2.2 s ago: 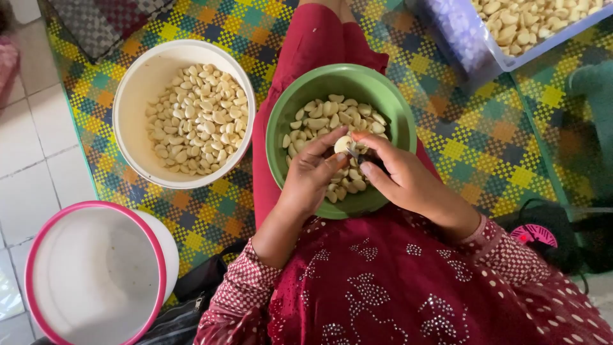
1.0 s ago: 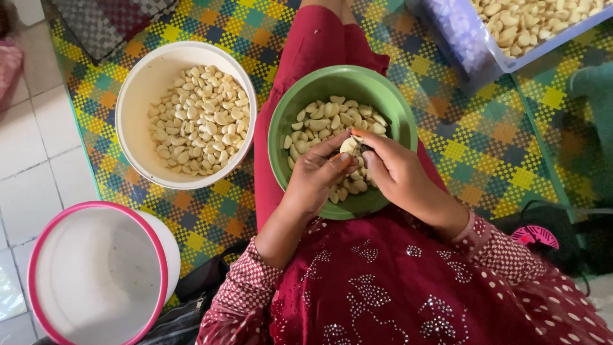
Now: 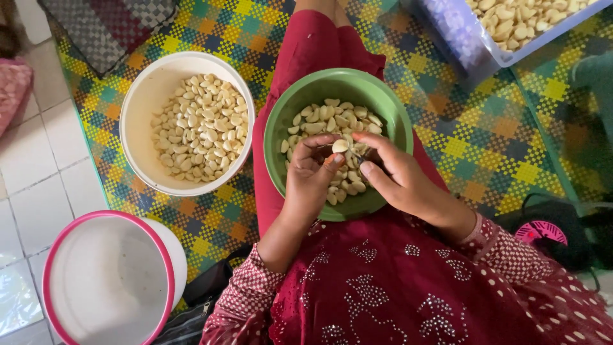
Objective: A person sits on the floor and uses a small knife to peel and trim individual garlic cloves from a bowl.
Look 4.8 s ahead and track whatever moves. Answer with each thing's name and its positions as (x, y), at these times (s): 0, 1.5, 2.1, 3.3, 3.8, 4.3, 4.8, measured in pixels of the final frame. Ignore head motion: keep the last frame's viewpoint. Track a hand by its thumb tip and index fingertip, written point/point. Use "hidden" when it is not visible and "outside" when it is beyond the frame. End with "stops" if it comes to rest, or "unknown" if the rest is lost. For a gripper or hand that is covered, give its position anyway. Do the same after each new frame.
small black-handled knife: (364, 158) (387, 142) (385, 139) (358, 152) (373, 133) (385, 142) (387, 136)
left hand: (340, 155)/(332, 140) (324, 169)/(330, 176) (357, 164)/(348, 165) (344, 155)/(337, 144) (334, 150)/(339, 137) (240, 132)/(233, 113) (355, 166)/(358, 173)
right hand: (365, 158)/(358, 129) (389, 131)/(380, 104) (388, 131)/(378, 107) (356, 160)/(350, 138) (377, 139)/(365, 124) (385, 132)/(380, 106) (388, 128)/(384, 101)

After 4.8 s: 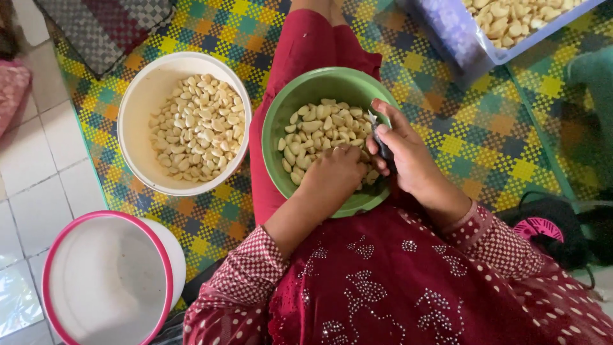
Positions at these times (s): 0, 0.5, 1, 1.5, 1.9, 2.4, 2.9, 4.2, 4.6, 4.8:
small black-handled knife: (380, 135) (381, 135) (371, 148) (354, 161) (351, 157) (355, 155) (365, 148) (379, 136) (371, 145) (366, 144)
garlic clove: hidden hidden hidden hidden hidden hidden hidden hidden (334, 114) (328, 128)
left hand: (349, 165)/(352, 172) (352, 167)/(351, 173) (329, 142)/(336, 134) (336, 149)/(335, 135) (338, 153)/(332, 142) (342, 156)/(335, 144) (334, 149)/(335, 135) (308, 134)/(314, 131) (330, 126)/(328, 96) (324, 138)/(329, 117)
right hand: (381, 127)/(377, 101) (382, 127)/(375, 102) (375, 154)/(358, 129) (357, 167)/(346, 135) (352, 163)/(343, 134) (353, 160)/(346, 138) (372, 147)/(357, 127) (380, 140)/(371, 116) (379, 145)/(372, 116) (371, 146)/(356, 129)

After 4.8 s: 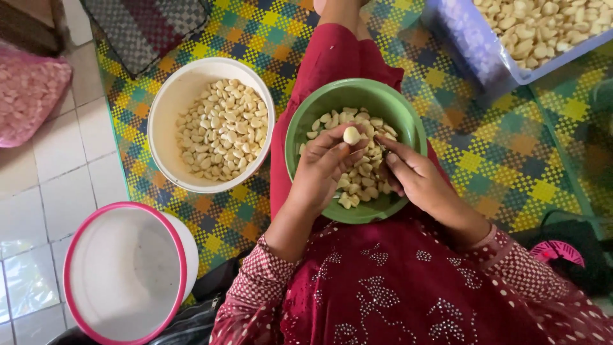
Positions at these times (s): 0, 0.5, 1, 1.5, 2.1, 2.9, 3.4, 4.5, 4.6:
garlic clove: (351, 135) (338, 142) (197, 124) hidden hidden hidden hidden hidden hidden
garlic clove: hidden hidden hidden hidden hidden hidden (250, 132) (350, 151) (349, 152)
left hand: (347, 145)/(353, 125) (328, 144)/(342, 125) (193, 133)/(183, 114) (241, 140)/(232, 123) (235, 153)/(230, 142) (219, 146)/(218, 146) (252, 143)/(246, 126) (344, 158)/(348, 141) (349, 162)/(348, 141)
right hand: (392, 155)/(378, 138) (384, 162)/(374, 147) (379, 171)/(371, 148) (384, 171)/(374, 150) (385, 169)/(376, 149) (385, 169)/(377, 147) (384, 164)/(374, 148) (389, 165)/(377, 149) (389, 166)/(377, 150)

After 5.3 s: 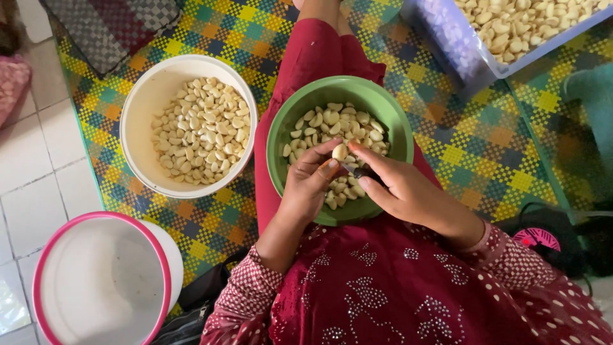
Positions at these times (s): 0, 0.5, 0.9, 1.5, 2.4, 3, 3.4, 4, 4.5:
left hand: (335, 161)/(337, 140) (337, 162)/(340, 143) (339, 164)/(343, 146) (350, 165)/(339, 141) (334, 161)/(337, 152) (339, 160)/(346, 144) (337, 160)/(344, 145) (342, 163)/(349, 149) (343, 164)/(349, 148)

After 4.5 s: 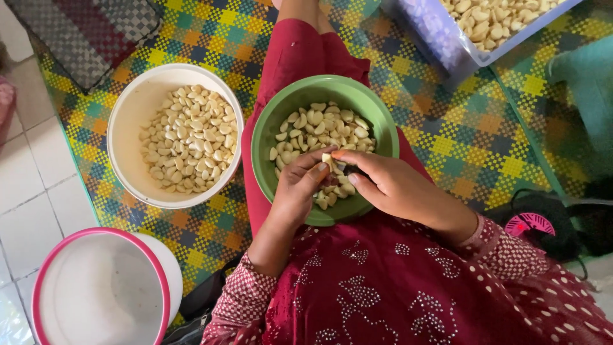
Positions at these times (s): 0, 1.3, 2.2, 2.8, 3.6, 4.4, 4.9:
small black-handled knife: (349, 170) (349, 153) (354, 126) (389, 100) (353, 103) (363, 127) (337, 146)
green plastic bowl of garlic: (326, 149) (326, 149) (296, 149) (323, 149) (308, 158) stops
garlic clove: hidden hidden hidden hidden hidden (311, 123) (297, 134)
left hand: (327, 164)/(332, 148) (166, 145)/(152, 109) (253, 162)/(244, 133) (277, 182)/(251, 162) (308, 172)/(313, 181) (302, 132)/(303, 112) (292, 141)/(289, 124)
right hand: (351, 178)/(332, 153) (358, 158)/(347, 142) (325, 135)/(338, 77) (376, 102)/(383, 65) (351, 115)/(338, 74) (361, 111)/(345, 101) (339, 137)/(323, 131)

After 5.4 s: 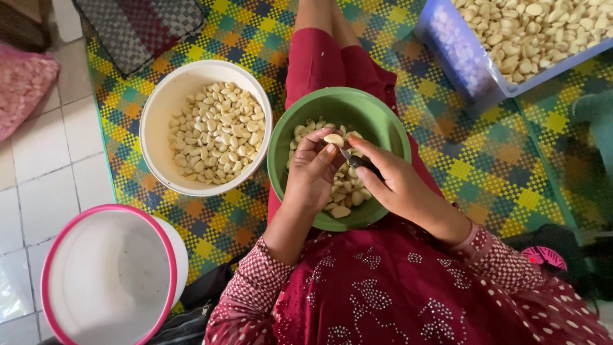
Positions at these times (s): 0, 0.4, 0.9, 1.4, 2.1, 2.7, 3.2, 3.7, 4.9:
small black-handled knife: (356, 161) (355, 159) (355, 157) (357, 155) (369, 149) (363, 164) (364, 164) (362, 163) (369, 161)
garlic clove: (333, 140) (336, 142) (336, 142) (337, 144) (336, 142) (343, 142) stops
left hand: (331, 148)/(328, 132) (334, 149)/(331, 138) (336, 147)/(330, 138) (338, 150)/(330, 141) (336, 148)/(331, 138) (336, 151)/(338, 132) stops
right hand: (357, 170)/(350, 138) (354, 169)/(347, 138) (357, 166)/(348, 139) (359, 163)/(351, 138) (378, 154)/(366, 138) (367, 171)/(353, 143) (370, 173)/(356, 144) (368, 170)/(353, 145) (369, 169)/(358, 142)

